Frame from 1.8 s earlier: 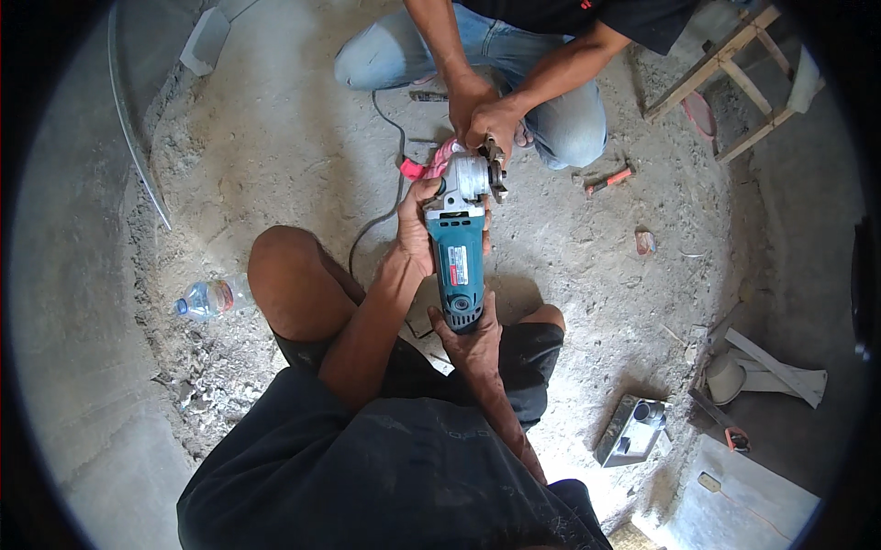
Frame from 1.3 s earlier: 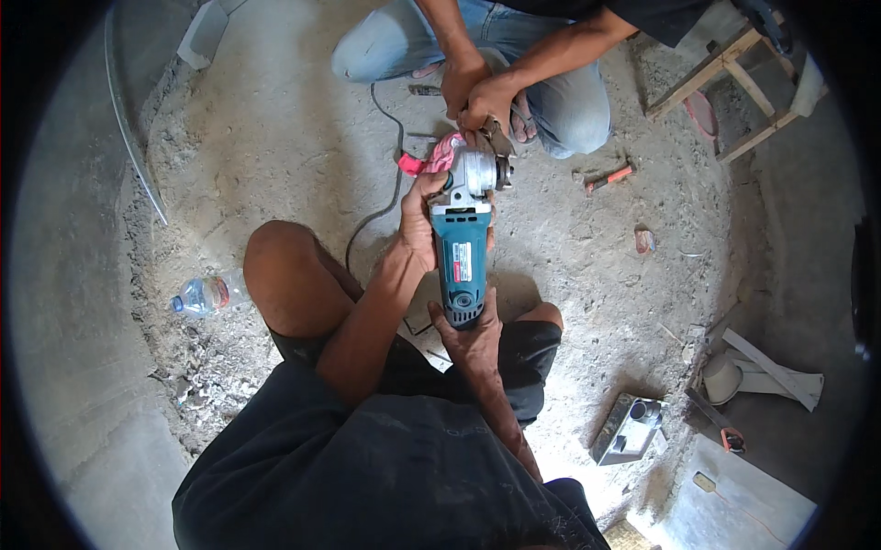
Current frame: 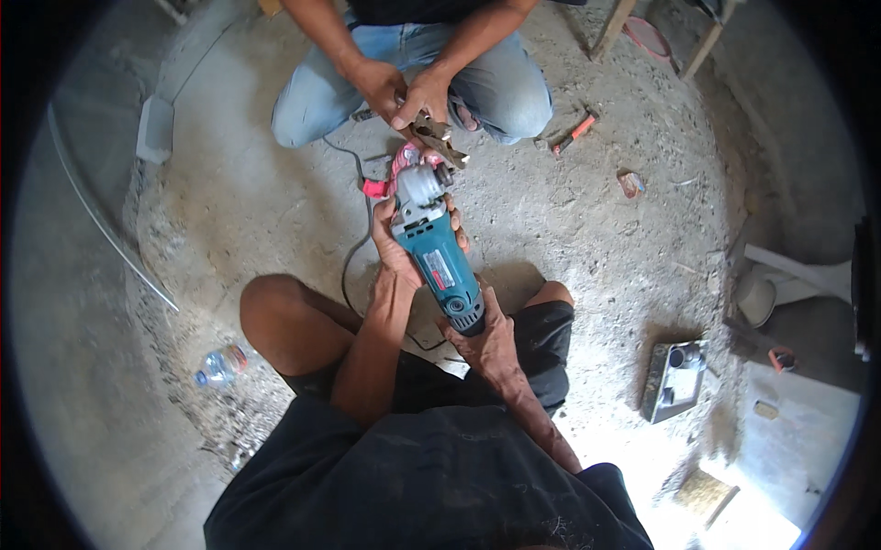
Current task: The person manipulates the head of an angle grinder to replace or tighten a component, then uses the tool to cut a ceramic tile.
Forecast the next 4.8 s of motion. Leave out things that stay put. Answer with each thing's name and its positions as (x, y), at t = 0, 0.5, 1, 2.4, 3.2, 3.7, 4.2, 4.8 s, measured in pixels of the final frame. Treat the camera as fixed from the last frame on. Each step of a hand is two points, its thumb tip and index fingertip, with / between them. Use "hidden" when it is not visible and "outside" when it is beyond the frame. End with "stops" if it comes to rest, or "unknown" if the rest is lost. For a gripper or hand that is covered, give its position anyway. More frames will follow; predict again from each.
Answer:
teal angle grinder: (435, 250) (413, 265) (418, 257) (456, 271) (486, 279) (480, 285) (459, 287) (461, 283)
left hand: (379, 199)/(448, 199) (359, 225)/(423, 221) (365, 203)/(439, 197) (458, 224)/(465, 237) (481, 237)/(484, 246) (471, 235)/(480, 250) (465, 249)/(477, 258) (447, 244)/(492, 253)
right hand: (440, 322)/(471, 278) (436, 333)/(472, 279) (434, 340)/(467, 287) (545, 305)/(558, 301) (568, 302)/(578, 318) (561, 305)/(578, 319) (552, 312)/(568, 329) (548, 311)/(560, 326)

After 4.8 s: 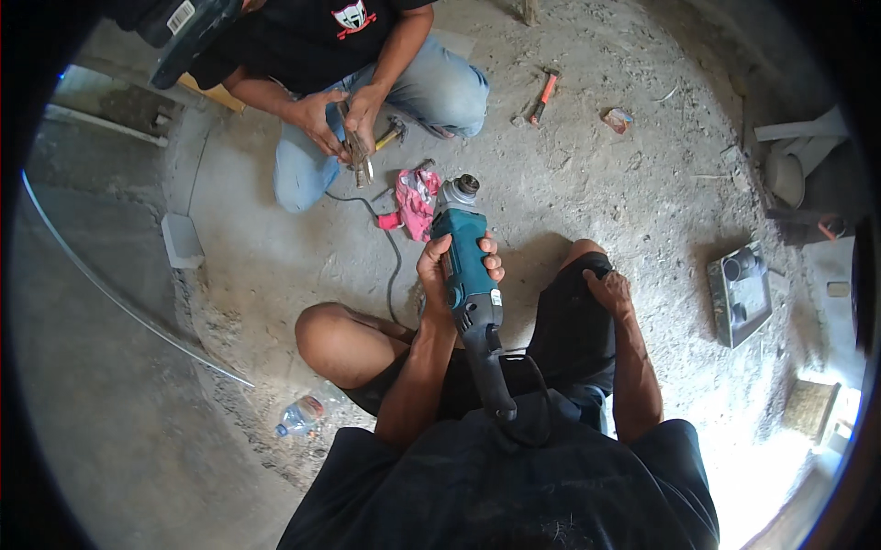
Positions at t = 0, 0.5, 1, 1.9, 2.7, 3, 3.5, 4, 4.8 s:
teal angle grinder: (468, 268) (477, 238) (492, 218) (492, 208) (502, 206) (504, 207) (496, 212) (491, 216) (497, 220)
left hand: (440, 239)/(486, 231) (449, 207)/(497, 204) (465, 212)/(528, 195) (468, 210)/(525, 184) (509, 207)/(521, 182) (513, 211)/(521, 178) (505, 214)/(515, 187) (494, 214)/(509, 193) (508, 220)/(516, 194)
right hand: (584, 271)/(604, 282) (582, 271)/(598, 283) (580, 269)/(599, 279) (583, 269)/(601, 280) (583, 269)/(600, 282) (583, 271)/(601, 282) (582, 271)/(599, 284) (577, 272)/(596, 282) (580, 273)/(603, 252)

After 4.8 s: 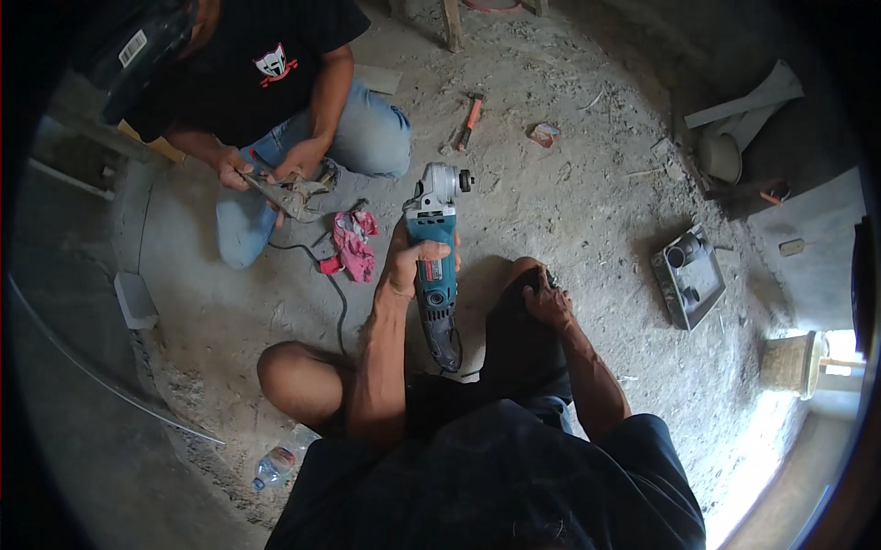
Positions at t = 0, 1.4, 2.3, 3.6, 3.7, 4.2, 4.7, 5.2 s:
teal angle grinder: (434, 252) (445, 255) (442, 262) (405, 255) (393, 260) (397, 267) (409, 265) (415, 252)
left hand: (444, 251)/(450, 224) (454, 246)/(458, 219) (447, 249)/(454, 229) (409, 266)/(418, 221) (398, 268)/(409, 228) (411, 283)/(408, 235) (431, 281)/(397, 227) (444, 276)/(399, 222)
right hand: (526, 289)/(547, 265) (536, 286)/(550, 262) (536, 286)/(552, 261) (531, 301)/(541, 296) (529, 298)/(543, 313) (538, 308)/(557, 316) (526, 285)/(532, 282) (526, 284)/(535, 280)

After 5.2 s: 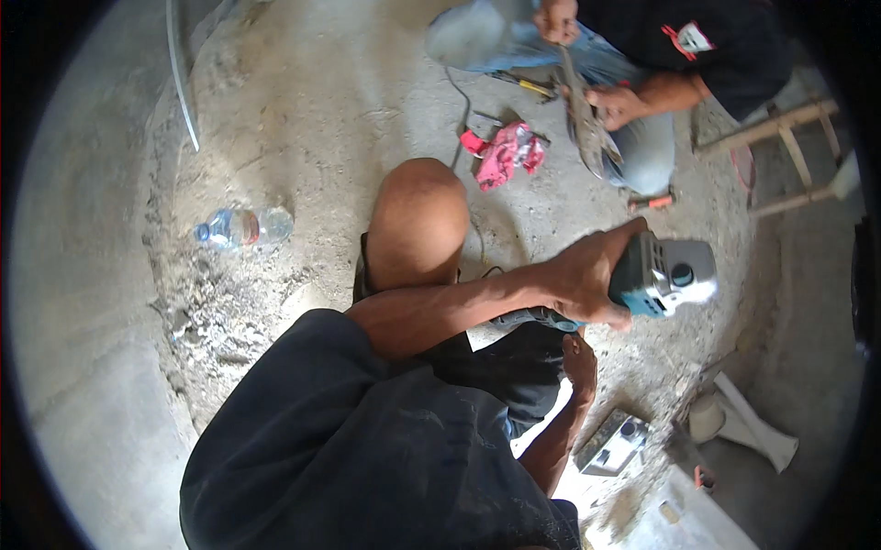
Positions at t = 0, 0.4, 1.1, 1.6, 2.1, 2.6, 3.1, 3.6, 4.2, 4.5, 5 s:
left hand: (625, 322)/(648, 257) (634, 326)/(656, 260) (650, 324)/(673, 247) (642, 319)/(673, 228) (616, 317)/(640, 264) (613, 311)/(640, 263) (614, 310)/(640, 262) (618, 308)/(644, 270) stops
right hand: (569, 337)/(570, 339) (570, 328)/(571, 330) (577, 326)/(576, 332) (597, 319)/(595, 321) (721, 307)/(697, 292) (699, 302)/(695, 283) (690, 292)/(694, 276) (692, 297)/(712, 273) (685, 291)/(705, 269) (695, 292)/(702, 270) (689, 294)/(710, 272)

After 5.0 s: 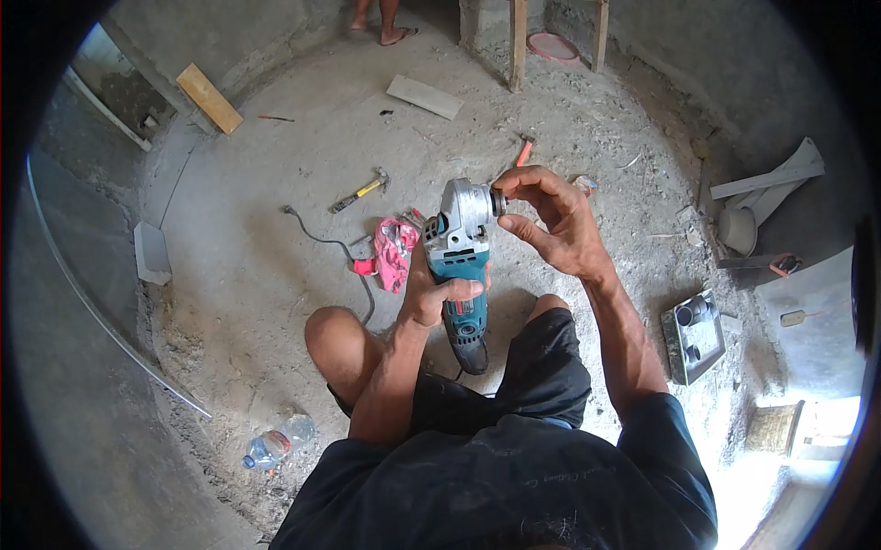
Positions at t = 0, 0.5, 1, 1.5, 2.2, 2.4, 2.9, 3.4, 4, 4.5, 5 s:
teal angle grinder: (460, 269) (464, 274) (464, 283) (462, 284) (455, 288) (454, 289) (447, 291) (438, 290) (433, 287) (341, 301) (329, 297)
left hand: (477, 289)/(478, 243) (417, 237)/(475, 230) (422, 246)/(470, 228) (412, 242)/(471, 230) (405, 246)/(465, 237) (405, 247)/(464, 238) (399, 248)/(458, 240) (388, 250)/(446, 236) (383, 246)/(438, 233) (258, 277)/(332, 236) (257, 286)/(306, 244)
right hand: (503, 223)/(501, 189) (505, 208)/(499, 197) (492, 218)/(483, 210) (493, 223)/(482, 197) (483, 228)/(475, 208) (481, 229)/(474, 210) (470, 222)/(464, 208) (459, 221)/(455, 213) (486, 253)/(465, 251) (541, 292)/(537, 290) (567, 338)/(575, 336)

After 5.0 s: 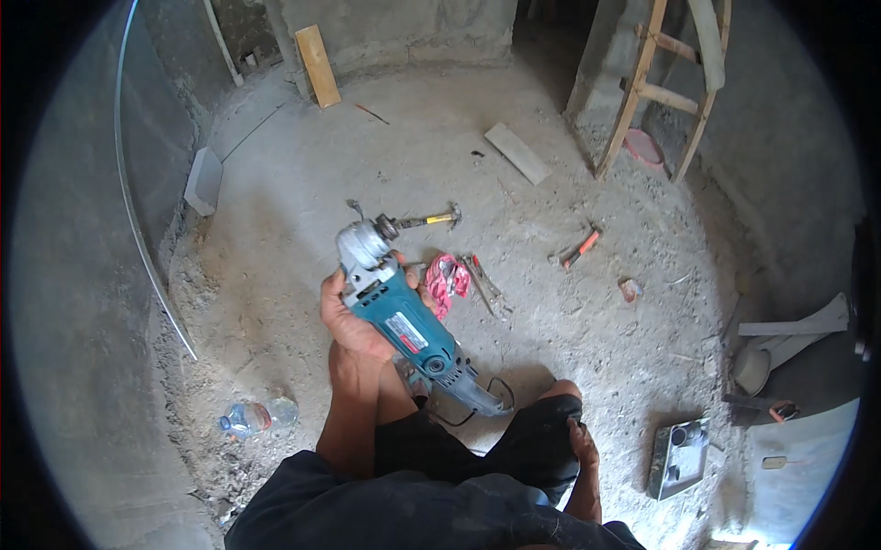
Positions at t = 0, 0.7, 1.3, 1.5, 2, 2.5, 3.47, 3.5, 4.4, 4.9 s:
teal angle grinder: (396, 313) (436, 293) (376, 102) (299, 72) (159, 109) (203, 131) (438, 101) (439, 104) (209, 146) (375, 155)
grey rectangular ceramic tile: (518, 153) (518, 153) (518, 153) (518, 153) (518, 153) (518, 153) (518, 153) (518, 153) (575, 168) (565, 254)
left hand: (325, 272)/(395, 254) (397, 255)/(435, 257) (392, 53)/(409, 80) (332, 26)/(342, 45) (179, 60)/(206, 77) (217, 100)/(245, 119) (439, 88)/(433, 130) (439, 89)/(433, 130) (204, 111)/(227, 153) (353, 103)/(388, 141)
right hand: (565, 423)/(572, 424) (536, 461)/(589, 445) (583, 510)/(592, 499) (623, 468)/(613, 463) (646, 381)/(636, 395) (615, 188)/(617, 198) (538, 185)/(549, 181) (541, 185)/(551, 181) (606, 190)/(602, 198) (569, 307)/(580, 293)

